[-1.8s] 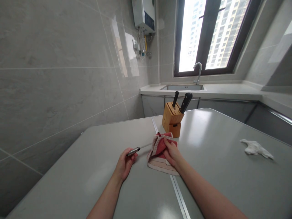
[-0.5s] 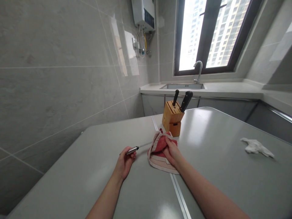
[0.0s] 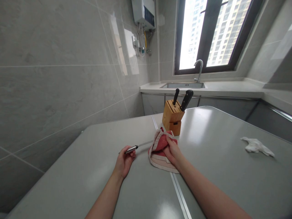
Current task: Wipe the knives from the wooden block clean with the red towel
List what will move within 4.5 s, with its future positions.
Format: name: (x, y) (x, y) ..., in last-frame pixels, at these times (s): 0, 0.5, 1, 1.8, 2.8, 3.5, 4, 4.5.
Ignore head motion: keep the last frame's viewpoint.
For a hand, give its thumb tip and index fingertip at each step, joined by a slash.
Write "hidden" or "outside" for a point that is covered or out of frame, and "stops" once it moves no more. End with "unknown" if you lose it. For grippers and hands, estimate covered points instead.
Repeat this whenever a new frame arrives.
left hand: (129, 147)/(131, 149) (127, 147)/(128, 148) (128, 147)/(130, 148) (131, 147)/(133, 148) (133, 148)/(137, 149) (132, 147)/(136, 147) (129, 146)/(134, 145) (126, 145)/(130, 145)
right hand: (167, 135)/(165, 133) (169, 134)/(166, 132) (162, 139)/(159, 135) stops

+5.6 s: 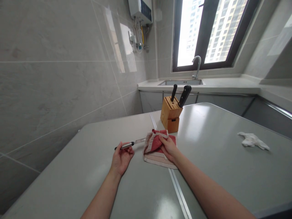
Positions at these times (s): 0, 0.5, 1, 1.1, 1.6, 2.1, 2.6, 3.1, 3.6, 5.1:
knife with silver and black handle: (138, 142) (137, 142) (136, 142) (136, 142) (135, 142) (134, 140) (136, 141) (137, 144) (143, 143) (152, 146)
left hand: (123, 142)/(127, 144) (126, 144)/(126, 144) (125, 143)/(128, 141) (125, 143)/(127, 142) (123, 143)/(127, 142) (123, 143)/(126, 142) (125, 143)/(129, 142) (130, 145)/(133, 142) (133, 147)/(137, 143) (144, 154)/(145, 151)
right hand: (160, 136)/(158, 134) (160, 135)/(159, 133) (160, 135)/(159, 134) (161, 135)/(159, 133) (161, 134)/(160, 133) (161, 134)/(159, 132) (157, 138)/(155, 133) (155, 141)/(153, 136) (155, 142)/(155, 136) (151, 151)/(150, 144)

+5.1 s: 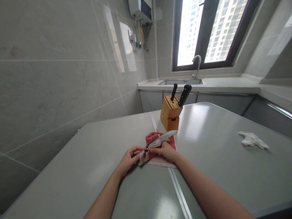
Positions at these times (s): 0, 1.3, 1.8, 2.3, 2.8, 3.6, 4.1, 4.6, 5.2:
knife with silver and black handle: (152, 145) (152, 145) (152, 144) (151, 145) (151, 143) (156, 139) (158, 136) (160, 135) (141, 154)
left hand: (144, 153)/(145, 150) (141, 152)/(142, 152) (142, 151)/(144, 151) (143, 152)/(144, 153) (142, 151)/(143, 154) (141, 151)/(142, 153) (141, 150)/(143, 152) (141, 151)/(142, 153) (142, 154)/(141, 156)
right hand: (151, 150)/(150, 144) (151, 151)/(150, 145) (151, 149)/(150, 141) (152, 149)/(151, 141) (153, 146)/(153, 137) (156, 141)/(153, 135) (157, 139)/(155, 134) (158, 138)/(155, 133) (159, 137)/(155, 133)

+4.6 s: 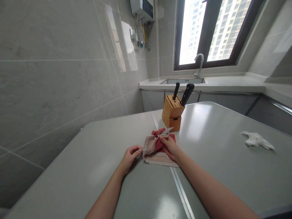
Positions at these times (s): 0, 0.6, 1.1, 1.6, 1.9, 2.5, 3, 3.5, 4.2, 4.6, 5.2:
knife with silver and black handle: (162, 134) (143, 153) (143, 153) (144, 152) (145, 151) (145, 150) (146, 150) (146, 150) (147, 149) (148, 149) (148, 147)
red striped towel: (159, 148) (159, 148) (159, 148) (160, 148) (160, 148) (161, 147) (161, 147) (161, 146) (163, 146) stops
right hand: (160, 137)/(157, 132) (161, 136)/(157, 132) (161, 137)/(158, 132) (161, 135)/(159, 132) (162, 135)/(160, 132) (163, 133)/(161, 131) (164, 133)/(162, 131) (165, 132)/(163, 130) (167, 130)/(166, 129) (170, 129)/(170, 129) (172, 128)/(169, 127)

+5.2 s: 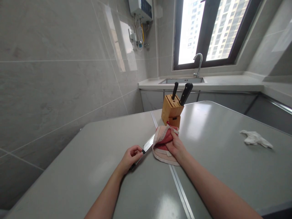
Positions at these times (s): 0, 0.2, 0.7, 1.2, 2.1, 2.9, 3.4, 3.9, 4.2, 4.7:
knife with silver and black handle: (147, 147) (146, 145) (145, 142) (155, 137) (158, 137) (162, 134) (163, 132) (163, 132) (156, 138) (161, 137)
red striped towel: (164, 145) (164, 145) (160, 146) (158, 150) (159, 150) (159, 149) (159, 149) (159, 149) (156, 150) (156, 151)
left hand: (144, 153)/(142, 154) (145, 153)/(142, 153) (144, 150)/(144, 147) (146, 151)/(148, 148) (147, 153)/(149, 154) (144, 149)/(143, 155) (144, 150)/(143, 156) (143, 151)/(144, 158) (146, 151)/(148, 151) (146, 151)/(148, 148)
right hand: (171, 128)/(169, 127) (171, 128)/(169, 127) (163, 131)/(161, 130) (154, 147)/(151, 140) (153, 146)/(151, 139) (156, 139)/(154, 134) (158, 136)/(156, 133) (158, 137)/(155, 133) (152, 149)/(149, 143) (150, 149)/(147, 143)

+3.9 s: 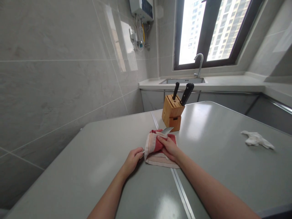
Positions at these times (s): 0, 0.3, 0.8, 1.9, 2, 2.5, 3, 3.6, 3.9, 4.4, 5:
knife with silver and black handle: (163, 133) (157, 138) (162, 137) (158, 137) stops
left hand: (144, 151)/(144, 158) (146, 152)/(149, 151) (146, 152)/(149, 148) (146, 154)/(151, 148) (147, 155)/(150, 146) (150, 158)/(150, 148) (149, 158)/(150, 147) (149, 158)/(149, 147) (148, 157)/(149, 146) (147, 155)/(148, 152) (146, 153)/(147, 154)
right hand: (159, 137)/(156, 133) (152, 149)/(149, 143) (151, 149)/(148, 143) (152, 147)/(149, 143) (152, 147)/(148, 142) (150, 148)/(147, 142) (151, 148)/(147, 143) (151, 146)/(147, 144) (151, 146)/(147, 144) (154, 142)/(151, 139) (154, 141)/(151, 139)

